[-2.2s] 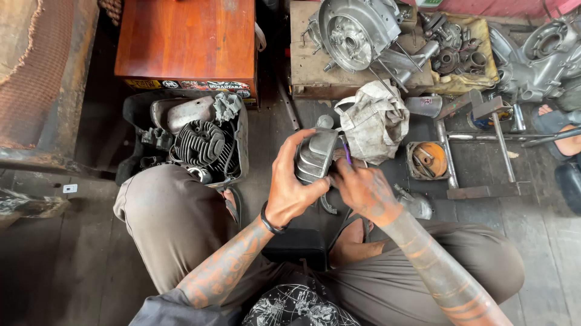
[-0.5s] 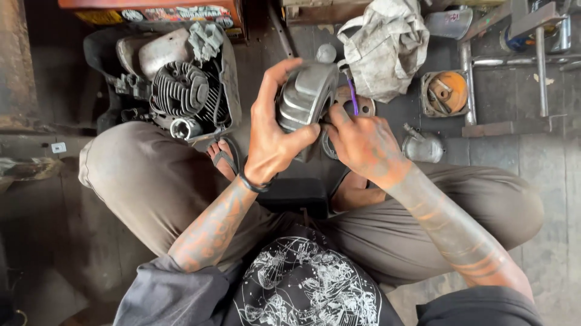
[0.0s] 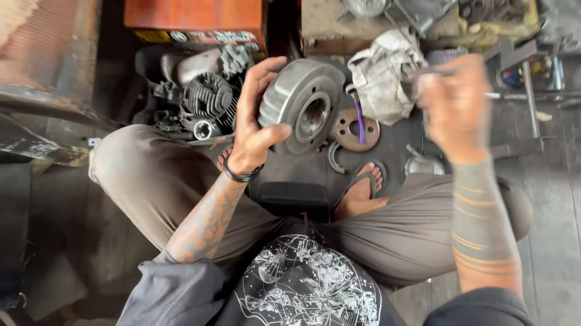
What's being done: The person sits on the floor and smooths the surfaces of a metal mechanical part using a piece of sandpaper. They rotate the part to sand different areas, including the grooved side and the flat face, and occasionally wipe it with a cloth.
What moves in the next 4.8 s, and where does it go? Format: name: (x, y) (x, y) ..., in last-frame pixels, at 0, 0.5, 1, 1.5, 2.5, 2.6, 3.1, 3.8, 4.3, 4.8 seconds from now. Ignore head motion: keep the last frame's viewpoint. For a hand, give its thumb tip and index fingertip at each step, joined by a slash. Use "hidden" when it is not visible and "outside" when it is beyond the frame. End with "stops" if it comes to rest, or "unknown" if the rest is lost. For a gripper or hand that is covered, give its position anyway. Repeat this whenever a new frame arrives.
round finned metal cylinder head: (302, 106) (348, 182) (333, 158) (263, 109) (304, 103) (300, 97) (288, 89) (268, 82) (119, 18) (240, 93)
small folded reddish sandpaper: (423, 80) (565, 97) (557, 109) (435, 125) (394, 58) (383, 64) (325, 95) (372, 90) (372, 66) (372, 41)
left hand: (286, 134)/(281, 62) (294, 209)/(320, 107) (270, 168)/(302, 85) (269, 139)/(234, 76) (322, 145)/(304, 77) (319, 136)/(301, 67) (308, 129)/(280, 54) (274, 115)/(248, 44) (103, 92)/(18, 3) (219, 121)/(200, 65)
right hand: (428, 79)/(441, 71) (571, 102)/(579, 109) (563, 114)/(571, 116) (436, 134)/(447, 121) (404, 51)/(397, 54) (388, 64)/(383, 64) (321, 103)/(320, 96) (367, 100)/(373, 85) outside (383, 18)/(369, 20)

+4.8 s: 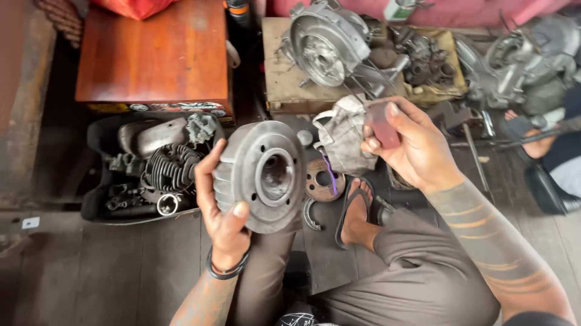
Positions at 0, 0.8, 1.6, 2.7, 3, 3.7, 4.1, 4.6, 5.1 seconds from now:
round finned metal cylinder head: (261, 176) (275, 179) (282, 183) (280, 179) (283, 181) (297, 181) (298, 183) (302, 184) (303, 183)
small folded reddish sandpaper: (382, 125) (361, 171) (377, 162) (319, 175) (315, 186) (323, 179) (322, 182) (327, 181) (325, 172)
left hand: (241, 210)/(217, 143) (280, 217)/(252, 143) (291, 222)/(264, 148) (291, 219)/(259, 146) (293, 220)/(262, 149) (316, 228)/(280, 154) (319, 231)/(282, 156) (322, 233)/(288, 158) (325, 225)/(291, 154)
right hand: (392, 108)/(379, 107) (352, 196)/(350, 162) (384, 152)/(366, 152) (326, 175)/(316, 173) (326, 190)/(316, 181) (327, 182)/(329, 183) (331, 181)/(331, 186) (330, 181)/(331, 188) (332, 174)/(328, 182)

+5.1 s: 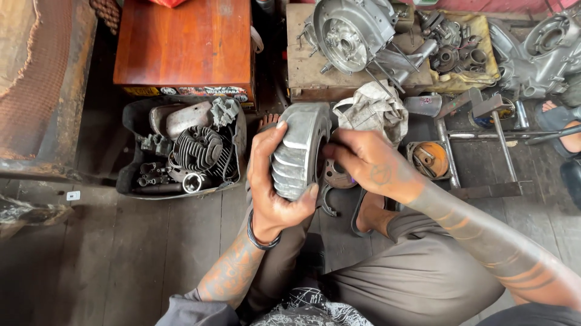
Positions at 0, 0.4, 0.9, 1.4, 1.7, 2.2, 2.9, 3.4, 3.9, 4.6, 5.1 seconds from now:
left hand: (324, 188)/(287, 124) (326, 192)/(291, 126) (323, 193)/(293, 126) (322, 189)/(290, 126) (319, 187)/(287, 123) (321, 188)/(290, 122) (316, 186)/(284, 122) (325, 189)/(290, 122) (324, 192)/(289, 126) (329, 190)/(293, 125) (330, 190)/(299, 127)
right hand: (332, 148)/(329, 157) (326, 159)/(329, 172) (333, 150)/(328, 155) (322, 157)/(326, 165) (333, 151)/(332, 149) (323, 155)/(323, 159) (324, 148)/(317, 142) (317, 160)/(322, 167) (321, 155)/(318, 156) (319, 159)/(320, 161) (326, 155)/(322, 151)

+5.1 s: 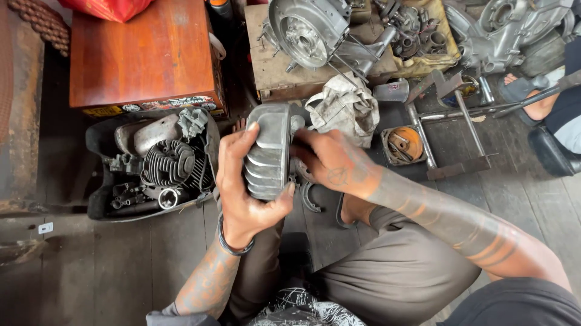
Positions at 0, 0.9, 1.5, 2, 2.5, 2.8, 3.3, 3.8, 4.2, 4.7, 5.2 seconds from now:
round finned metal cylinder head: (269, 150) (266, 150) (269, 155) (269, 149) (269, 148) (269, 149) (265, 152) (263, 153) (252, 143) (251, 148) (256, 146)
small folded reddish sandpaper: hidden hidden hidden hidden hidden hidden (356, 88) (402, 86) (393, 91) (395, 97) (383, 102)
left hand: (298, 187)/(257, 127) (298, 182)/(257, 122) (295, 190)/(258, 129) (296, 185)/(258, 123) (292, 191)/(249, 129) (292, 192)/(247, 129) (245, 180)/(220, 128) (230, 182)/(223, 125) (216, 170)/(216, 119) (197, 162)/(215, 119) (205, 158)/(220, 118)
right hand: (297, 151)/(294, 148) (304, 140)/(304, 140) (296, 156)/(302, 168) (308, 142)/(309, 149) (293, 150)/(295, 160) (302, 146)/(306, 148) (358, 88)/(349, 94) (409, 72)/(404, 76) (400, 84)/(395, 83) (401, 89)/(395, 90) (388, 97)/(385, 98)

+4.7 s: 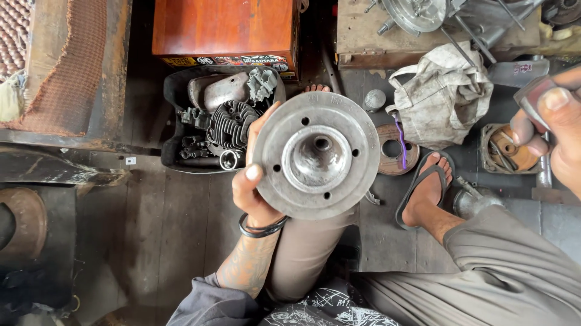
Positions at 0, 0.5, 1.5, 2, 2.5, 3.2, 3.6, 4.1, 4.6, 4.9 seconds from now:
round finned metal cylinder head: (316, 156) (322, 154) (295, 194) (301, 193) (315, 202) (315, 197) (310, 203) (310, 197) (313, 199) (310, 203)
small folded reddish sandpaper: (537, 102) (516, 108) (486, 115) (355, 202) (356, 195) (357, 187) (358, 207) (353, 202) stops
left hand: (251, 170)/(278, 108) (259, 165)/(285, 107) (293, 155)/(328, 137) (311, 149)/(338, 147) (318, 241)/(332, 139) (312, 228)/(316, 134) (297, 234)/(303, 129) (273, 225)/(288, 128) (320, 274)/(286, 148) (342, 291)/(273, 155)
right hand: (556, 94)/(540, 89) (529, 104)/(521, 103) (495, 119)/(485, 120) (360, 203)/(366, 209) (362, 195)/(352, 187) (368, 187)/(366, 180) (341, 220)/(352, 192) (348, 208)/(340, 189) (353, 207)/(346, 206) (349, 208)/(346, 206)

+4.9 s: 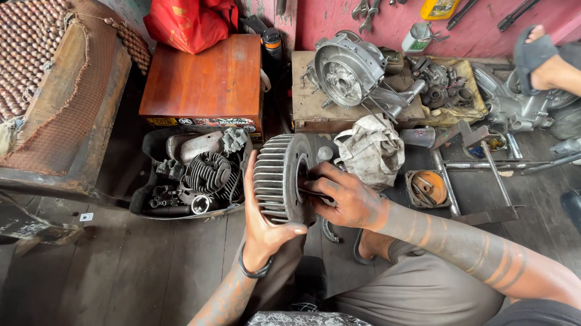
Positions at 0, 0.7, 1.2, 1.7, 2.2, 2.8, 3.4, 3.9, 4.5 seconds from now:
small folded reddish sandpaper: (313, 191) (322, 179) (321, 175) (321, 180) (320, 178) (321, 179) (319, 186) (317, 187) (312, 183)
left hand: (312, 239)/(256, 154) (291, 213)/(258, 150) (302, 221)/(268, 155) (303, 217)/(267, 154) (300, 215)/(265, 154) (302, 217)/(265, 154) (299, 216)/(265, 154) (297, 209)/(267, 153) (300, 207)/(265, 154)
right hand: (311, 195)/(308, 192) (327, 187)/(321, 182) (326, 187)/(317, 178) (337, 192)/(328, 190) (334, 184)/(321, 180) (337, 185)/(331, 182) (330, 191)/(324, 189) (325, 189)/(317, 191) (316, 196)/(312, 183)

